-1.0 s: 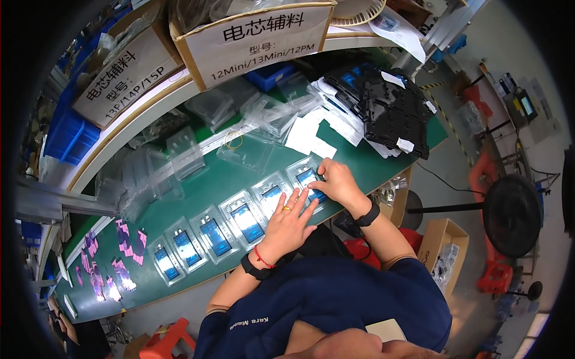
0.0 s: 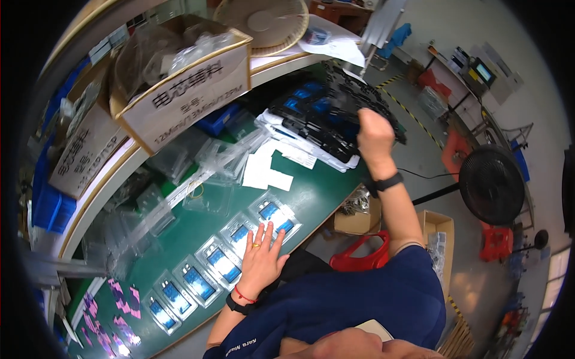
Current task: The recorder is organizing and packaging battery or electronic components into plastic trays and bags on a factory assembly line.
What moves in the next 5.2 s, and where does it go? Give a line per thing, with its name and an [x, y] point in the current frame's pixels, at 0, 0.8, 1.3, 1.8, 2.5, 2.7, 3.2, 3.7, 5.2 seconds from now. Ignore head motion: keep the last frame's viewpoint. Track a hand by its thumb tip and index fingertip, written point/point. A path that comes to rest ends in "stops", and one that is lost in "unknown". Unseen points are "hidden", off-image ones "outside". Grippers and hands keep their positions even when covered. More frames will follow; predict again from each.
empty black plastic tray with white labels: [364, 99] [277, 93] [266, 88] stops
small open cardboard box: [358, 214] [358, 214] [359, 200] [357, 193] [353, 198] [354, 203] stops
small clear bag of yellow-black parts: hidden hidden [347, 208] [347, 208] [347, 208] [347, 208] [339, 212] [336, 236] [336, 236]
left hand: [286, 258]/[283, 232] [278, 262]/[274, 237] [272, 262]/[268, 235] [264, 257]/[264, 231] [268, 252]/[268, 228] [269, 254]/[269, 228] [293, 269]/[296, 248] [301, 270]/[304, 255] [327, 269]/[328, 263]
right hand: [365, 121]/[362, 115] [274, 132]/[274, 112] [355, 224]/[359, 220] [341, 220]/[341, 220] [336, 237]/[335, 235] [335, 244]/[331, 241] [332, 217]/[332, 211] [346, 225]/[352, 211] [350, 232]/[353, 223]

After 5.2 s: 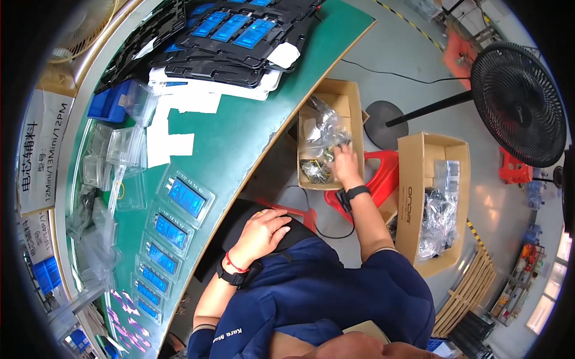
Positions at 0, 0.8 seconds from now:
large clear bag of yellow-black parts: [326, 131] [328, 149]
right hand: [332, 162]/[335, 151] [274, 246]/[272, 245]

